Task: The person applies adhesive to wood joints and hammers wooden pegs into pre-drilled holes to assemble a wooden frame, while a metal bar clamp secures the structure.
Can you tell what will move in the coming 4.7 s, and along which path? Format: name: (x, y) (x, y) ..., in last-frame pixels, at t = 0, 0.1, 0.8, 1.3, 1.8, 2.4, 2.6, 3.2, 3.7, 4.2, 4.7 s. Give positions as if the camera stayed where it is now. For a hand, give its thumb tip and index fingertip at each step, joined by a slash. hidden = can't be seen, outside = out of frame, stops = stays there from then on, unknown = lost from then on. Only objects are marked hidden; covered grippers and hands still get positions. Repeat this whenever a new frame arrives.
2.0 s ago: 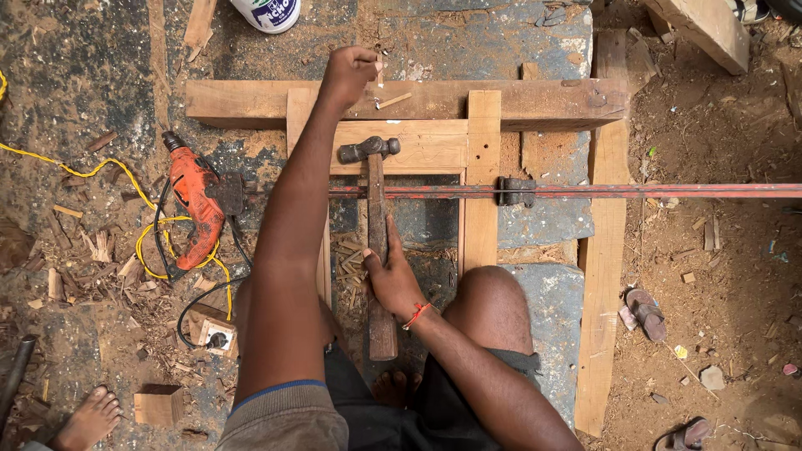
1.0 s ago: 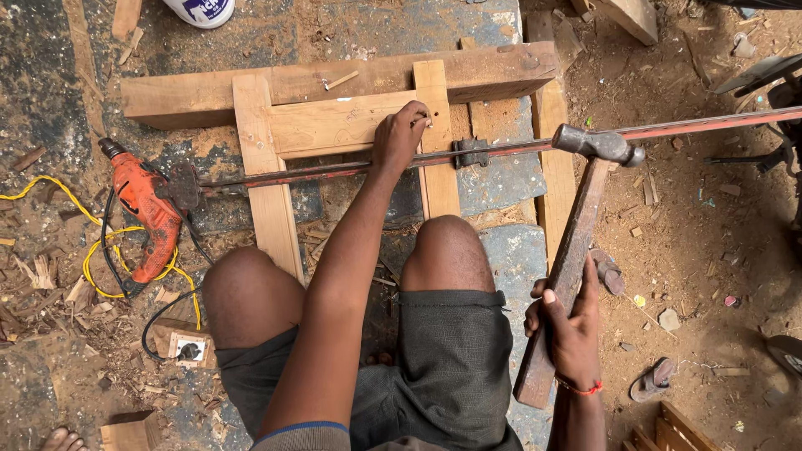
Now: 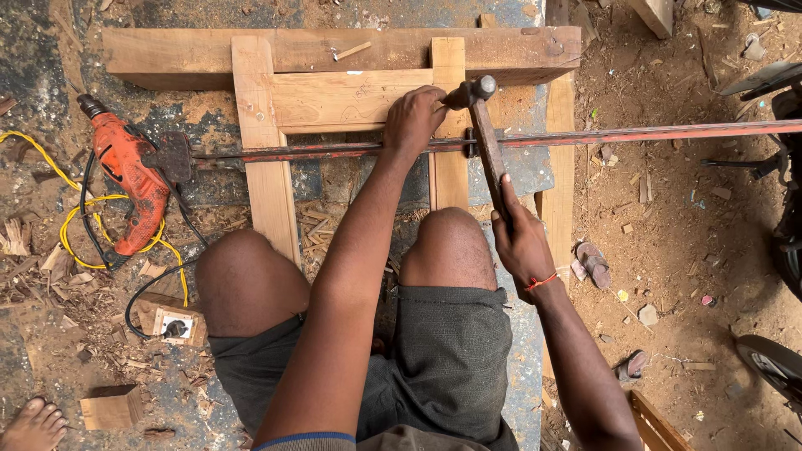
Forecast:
ball-peen hammer with wooden handle: (494, 169) (501, 162) (531, 164) (529, 170) (533, 177) (491, 163) (529, 131) (560, 160) (529, 145) (530, 138) (525, 189)
left hand: (444, 113)/(444, 96) (445, 112)/(444, 98) (419, 87)/(418, 65) (411, 84)/(410, 75) (408, 78)/(407, 82) (406, 75)/(405, 72) (409, 76)/(406, 73) (410, 75)/(407, 71) (413, 74)/(408, 68) (412, 77)/(407, 70) (406, 80)/(396, 70)
right hand: (498, 217)/(511, 175) (501, 217)/(516, 176) (510, 215)/(536, 182) (510, 217)/(531, 187) (515, 215)/(526, 194) (501, 204)/(508, 173) (521, 206)/(540, 174) (524, 206)/(546, 181) (527, 194)/(539, 156) (528, 197)/(542, 159) (525, 233)/(542, 194)

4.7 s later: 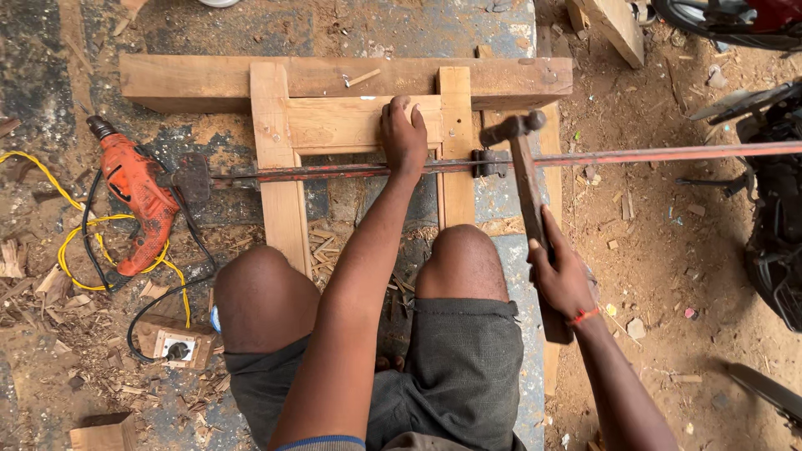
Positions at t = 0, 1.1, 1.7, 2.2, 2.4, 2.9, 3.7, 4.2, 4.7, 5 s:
ball-peen hammer with wooden handle: (531, 207) (546, 262) (550, 267) (552, 263) (553, 265) (560, 265) (556, 241) (508, 172) (512, 170) (584, 154)
small wooden peg: (363, 78) hidden (369, 88) (360, 93) (347, 62) (459, 106) (458, 108) (457, 111) (462, 117) (464, 115)
left hand: (416, 108)/(406, 99) (377, 84)/(376, 79) (371, 86)/(364, 86) (363, 89)/(353, 85) (351, 73)/(346, 70) (456, 107)/(452, 96) (456, 115)/(456, 103) (457, 118)/(456, 105) (459, 117)/(457, 106) (446, 113)/(443, 92)
right hand: (533, 248)/(548, 211) (543, 303)/(563, 272) (547, 308)/(566, 278) (547, 303)/(568, 276) (548, 305)/(570, 275) (552, 302)/(576, 270) (546, 289)/(571, 257) (516, 213)/(527, 174) (519, 211)/(530, 170) (540, 214)/(574, 182)

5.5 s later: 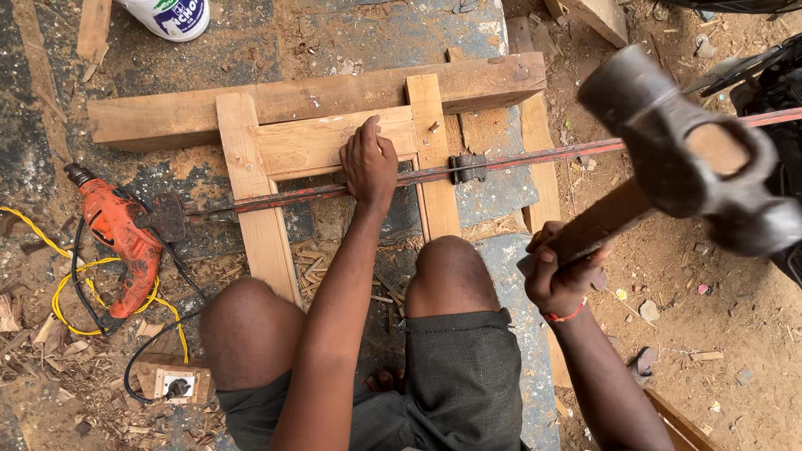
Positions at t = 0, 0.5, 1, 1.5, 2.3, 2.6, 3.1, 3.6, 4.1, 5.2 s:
ball-peen hammer with wooden handle: (633, 200) (642, 201) (634, 182) (640, 176) (488, 169) (694, 262) (686, 207) (593, 131) (501, 232) (536, 310)
left hand: (379, 137)/(374, 118) (381, 140)/(373, 121) (381, 141)/(373, 122) (383, 141)/(373, 120) (388, 146)/(375, 124) (386, 145)/(375, 124) (387, 147)/(377, 128) (386, 140)/(376, 121) (392, 142)/(388, 116) (400, 148)/(429, 133)
right hand: (533, 240)/(565, 209) (534, 236)/(565, 216) (541, 242)/(594, 230) (544, 245)/(593, 232) (497, 214)/(506, 176) (565, 244)/(620, 243) (558, 239)/(603, 232) (536, 225)/(573, 199) (503, 277)/(516, 241) (532, 341)/(549, 312)

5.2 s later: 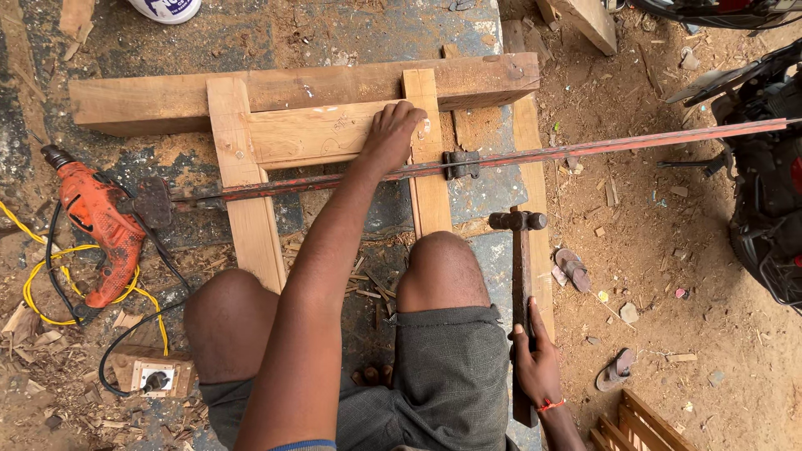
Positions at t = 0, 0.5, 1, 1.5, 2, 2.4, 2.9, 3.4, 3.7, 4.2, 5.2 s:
ball-peen hammer with wooden handle: (523, 298) (517, 301) (522, 298) (511, 323) (516, 319) (549, 317) (457, 336) (406, 332) (421, 347) (538, 290) (507, 222)
left hand: (392, 135)/(422, 121) (399, 124)/(422, 95) (395, 128)/(425, 117) (409, 138)/(427, 124) (410, 149)/(412, 144) (423, 164)/(419, 185) (449, 265)/(462, 209) (390, 192)/(399, 223) (278, 156)/(369, 169) (231, 194)/(351, 169) (384, 319)/(324, 217)
right hand: (517, 329)/(534, 301) (513, 329)/(530, 301) (515, 326)/(534, 298) (509, 337)/(519, 317) (505, 341)/(508, 345) (531, 356)/(533, 362) (458, 388)/(461, 380) (409, 395)/(414, 383) (421, 407)/(425, 395) (522, 328)/(533, 326) (414, 401)/(413, 280)

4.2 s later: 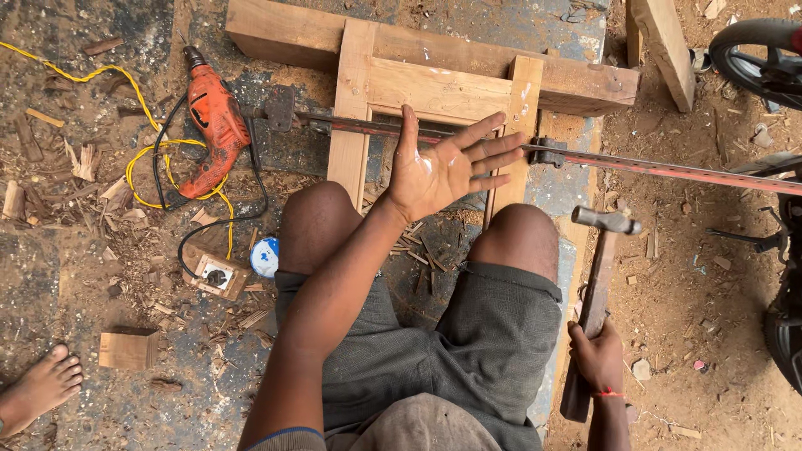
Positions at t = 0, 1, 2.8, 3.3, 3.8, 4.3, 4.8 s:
ball-peen hammer with wooden handle: (597, 294) (590, 222) stops
long red metal bar clamp: (546, 153) (546, 153) (546, 153) (558, 113) (579, 126) (579, 135) (571, 150)
left hand: (400, 108)/(503, 117) (537, 233)/(485, 146) (427, 115)/(420, 99) (288, 151)/(283, 153) (282, 144)/(291, 159) (270, 133)/(267, 129) (284, 60)/(283, 54)
right hand: (569, 326)/(578, 329) (531, 316)/(535, 225) unknown

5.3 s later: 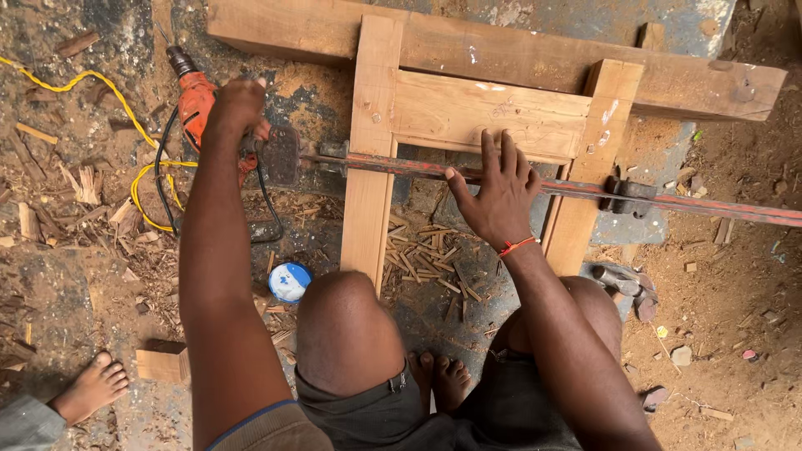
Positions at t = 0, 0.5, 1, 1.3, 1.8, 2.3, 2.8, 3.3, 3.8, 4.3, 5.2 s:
long red metal bar clamp: (628, 198) (625, 187) (744, 46) outside outside (591, 0) stops
left hand: (258, 78)/(261, 100) (313, 110)/(290, 94) outside outside outside (258, 5)/outside (380, 322)/(374, 311) (370, 404)/(368, 391) outside outside outside
right hand: (457, 166)/(495, 125) (709, 181)/(681, 180) outside outside outside (693, 93)/(714, 64) (551, 395)/(557, 383) (539, 427)/(541, 418) outside outside (547, 361)/(532, 328)

